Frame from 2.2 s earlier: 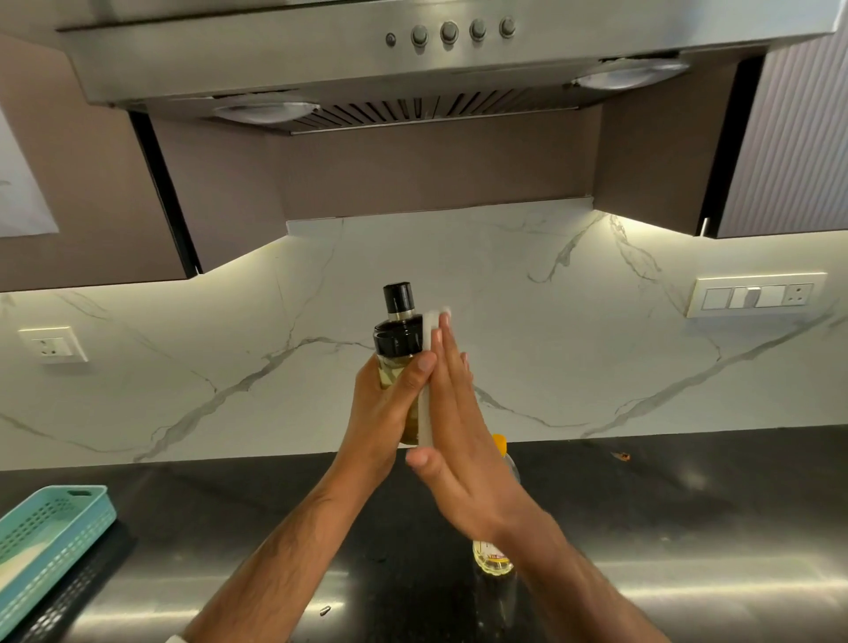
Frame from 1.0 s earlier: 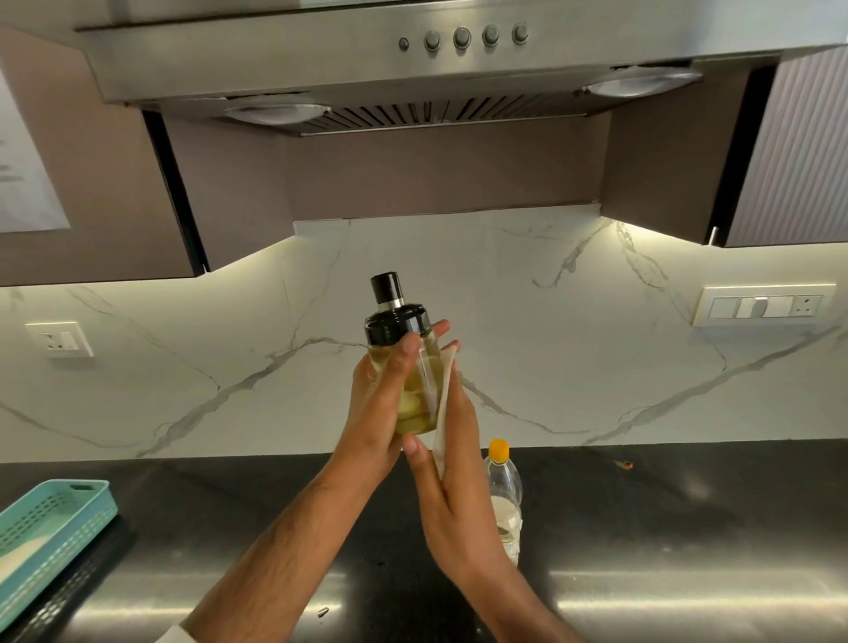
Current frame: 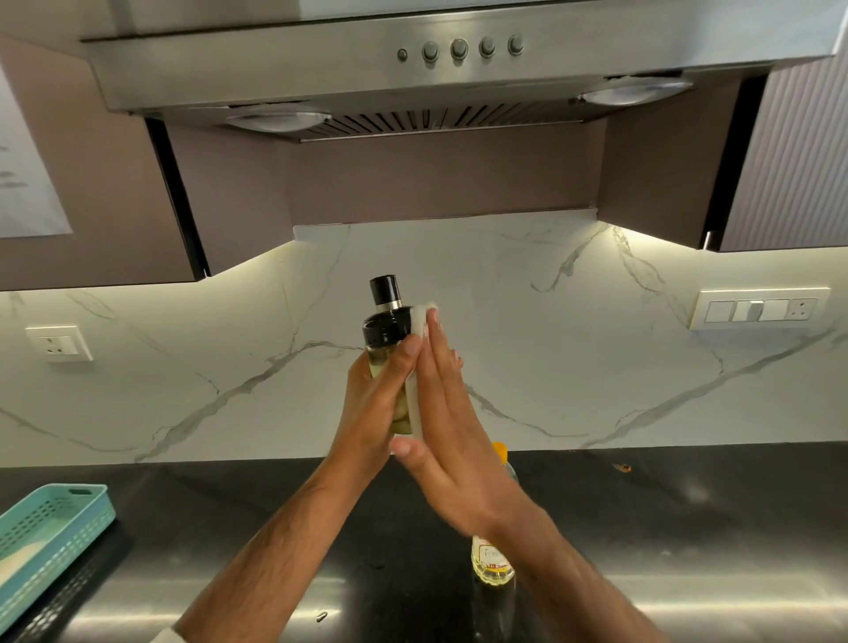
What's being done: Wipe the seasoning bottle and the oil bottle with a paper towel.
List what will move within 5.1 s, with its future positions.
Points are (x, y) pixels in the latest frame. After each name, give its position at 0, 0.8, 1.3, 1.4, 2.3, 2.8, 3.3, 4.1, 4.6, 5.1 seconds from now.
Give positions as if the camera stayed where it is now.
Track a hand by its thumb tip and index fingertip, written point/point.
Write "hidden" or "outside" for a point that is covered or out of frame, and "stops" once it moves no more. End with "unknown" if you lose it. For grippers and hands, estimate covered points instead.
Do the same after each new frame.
white paper towel: (415, 371) (438, 402) (428, 393) (430, 373) (408, 393) (420, 384) (440, 398) (423, 367) (421, 361) (439, 375)
left hand: (422, 347)/(432, 329) (431, 343)/(432, 326) (440, 353)/(437, 337) (442, 356)/(439, 338) (432, 334)/(425, 327) (433, 334)/(427, 322) (422, 333)/(433, 322) (430, 339)/(424, 323) (429, 329)/(417, 315) (423, 331)/(427, 317)
right hand: (395, 418)/(427, 329) (411, 407)/(430, 346) (389, 423)/(442, 330) (390, 420)/(444, 307) (398, 449)/(425, 359) (390, 412)/(431, 334) (412, 409)/(426, 349) (383, 427)/(427, 325) (390, 417)/(420, 322) (398, 400)/(416, 330)

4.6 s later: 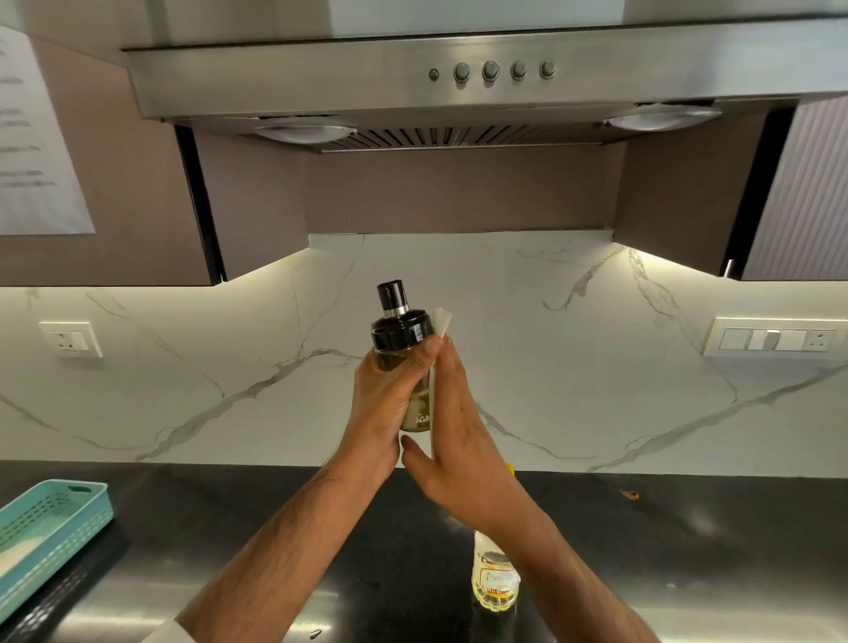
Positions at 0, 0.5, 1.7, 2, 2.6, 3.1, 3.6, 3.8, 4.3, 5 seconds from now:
small glass seasoning bottle with black cap: (404, 359) (415, 362) (389, 360) (400, 372) (415, 387) (404, 394) (428, 400) (425, 398) (413, 404) (417, 413)
white paper towel: (433, 378) (453, 393) (422, 401) (424, 434) (440, 449) (440, 458) (439, 474) (446, 485) (457, 507) (441, 409)
left hand: (446, 347)/(432, 331) (439, 348)/(441, 333) (437, 341)/(417, 324) (443, 362)/(424, 345) (454, 379)/(436, 366) (445, 385)/(423, 367) (465, 397)/(448, 377) (469, 396)/(450, 383) (456, 406)/(432, 389) (458, 414)/(448, 392)
right hand: (399, 433)/(434, 338) (410, 417)/(430, 346) (423, 399)/(430, 356) (477, 377)/(412, 369) (491, 393)/(419, 385) (495, 416)/(436, 407) (479, 382)/(409, 396) (472, 396)/(400, 426) (459, 431)/(424, 470) (449, 432)/(450, 365)

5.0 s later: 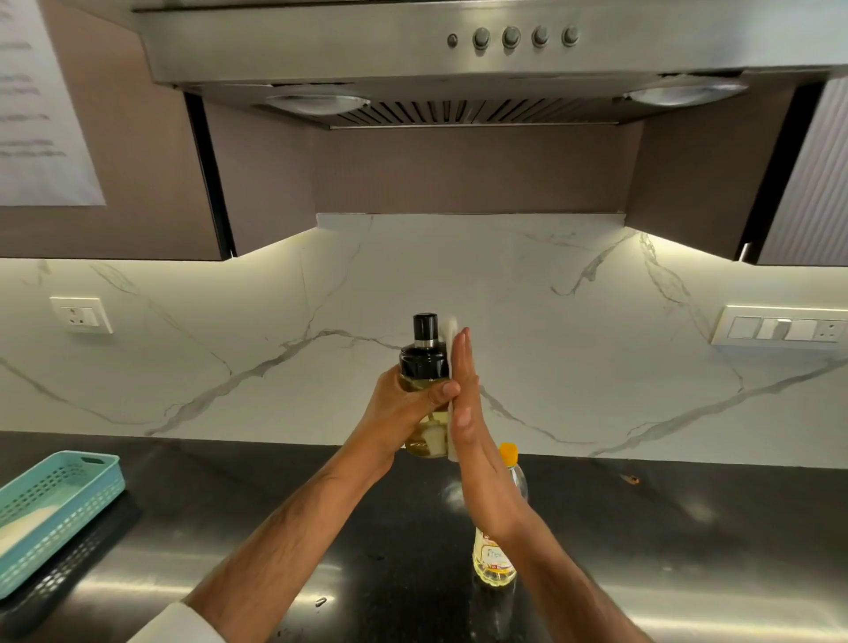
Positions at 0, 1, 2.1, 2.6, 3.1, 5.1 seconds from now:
small glass seasoning bottle with black cap: (425, 390) (426, 367) (401, 353) (431, 355) (417, 353) hidden
white paper towel: (450, 384) (452, 394) (490, 361) (386, 332) (393, 325) (370, 333)
left hand: (467, 390)/(456, 371) (467, 362)/(452, 344) (441, 362)/(424, 347) (445, 363)/(437, 356) (437, 352)/(426, 336) unknown
right hand: (459, 406)/(460, 342) (421, 430)/(455, 357) (494, 355)/(481, 327) (394, 426)/(382, 358) (397, 422)/(378, 346) (352, 413)/(359, 347)

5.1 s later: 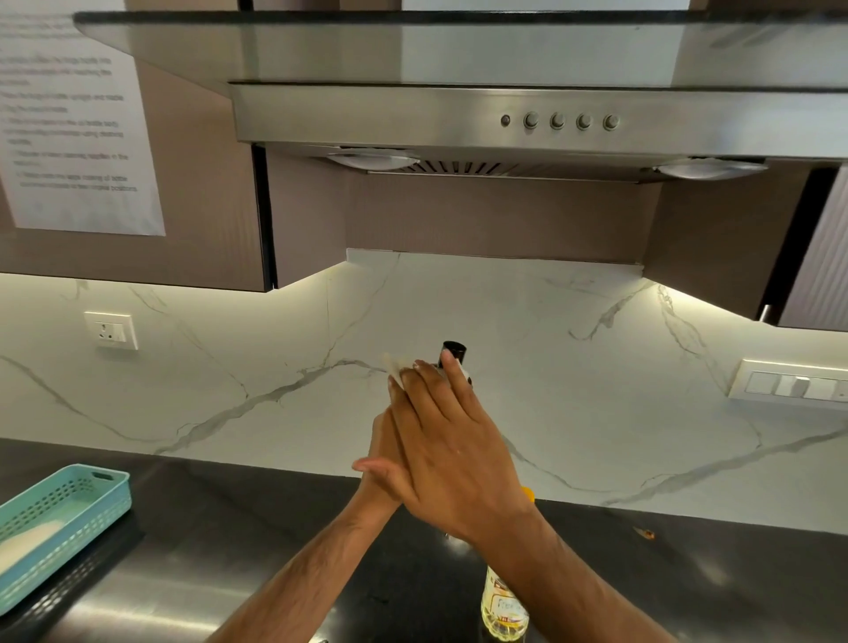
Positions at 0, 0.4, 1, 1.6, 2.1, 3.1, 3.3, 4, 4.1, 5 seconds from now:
small glass seasoning bottle with black cap: hidden hidden (414, 410) (411, 447) (397, 512) (393, 493) (394, 490) stops
white paper towel: (404, 371) hidden hidden (461, 487) (464, 586) (412, 503) (412, 498) (410, 491) (411, 491) outside

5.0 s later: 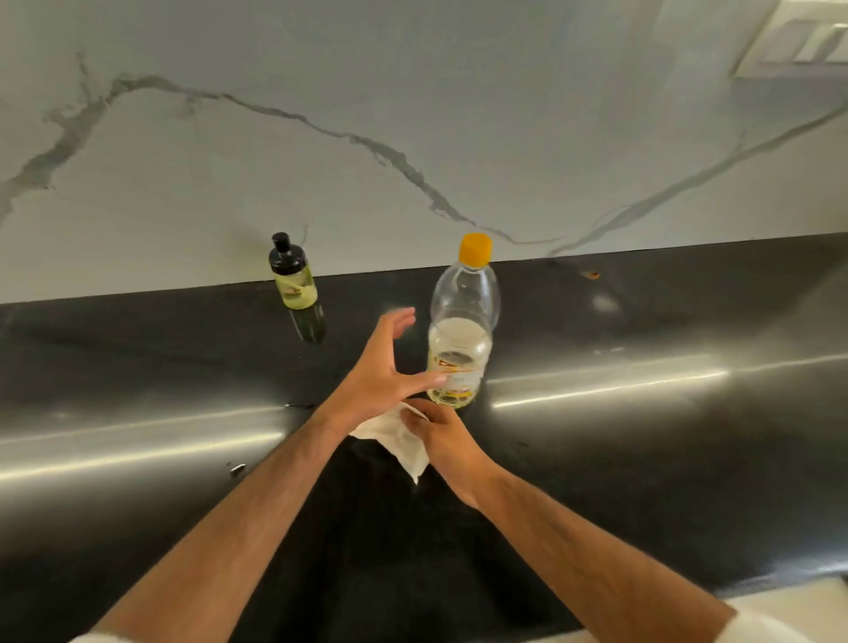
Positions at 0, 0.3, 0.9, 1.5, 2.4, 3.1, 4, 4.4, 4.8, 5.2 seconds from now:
white paper towel: (400, 436) (493, 447) (698, 246) (508, 231) outside (534, 20) hidden hidden outside hidden
clear plastic oil bottle with yellow cap: (462, 326) (467, 329) (529, 324) (422, 346) (572, 353) (470, 308) (476, 215) (567, 274) (571, 259) (473, 191)
left hand: (447, 382)/(422, 317) (506, 355)/(470, 310) (584, 326)/(553, 292) (518, 343)/(430, 254) (813, 363)/(638, 243) (628, 219)/(500, 170) (644, 108)/(496, 69) outside/(704, 151) unknown
right hand: (411, 418)/(393, 414) (510, 421)/(489, 425) (738, 192)/(661, 157) (537, 183)/(579, 25) unknown

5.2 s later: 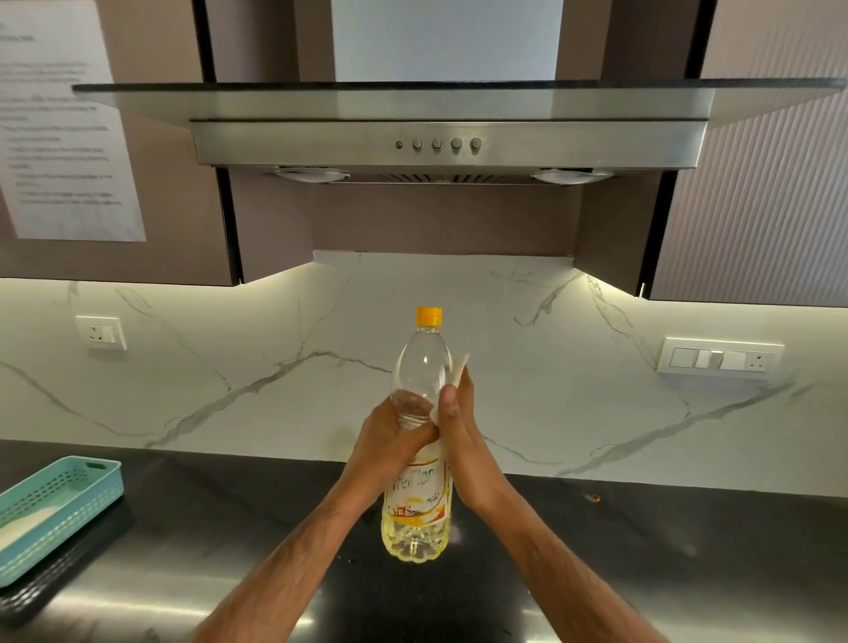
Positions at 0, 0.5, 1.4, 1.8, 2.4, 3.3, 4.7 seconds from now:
white paper towel: (452, 387) (464, 409) (445, 417) (464, 419) (444, 415) (438, 414) (461, 401)
clear plastic oil bottle with yellow cap: (421, 437) (423, 462) (413, 427) (439, 428) (421, 419) (416, 412) (426, 409)
left hand: (449, 411)/(439, 403) (455, 463)/(446, 430) (442, 416)/(421, 392) (434, 414)/(432, 384) (455, 387)/(419, 340) (451, 368)/(417, 334) (442, 362)/(434, 333)
right hand: (435, 392)/(442, 352) (456, 335)/(410, 376) (426, 419)/(415, 393) (409, 448)/(422, 403) (382, 454)/(414, 383) (377, 453)/(421, 386) (413, 434)/(409, 383)

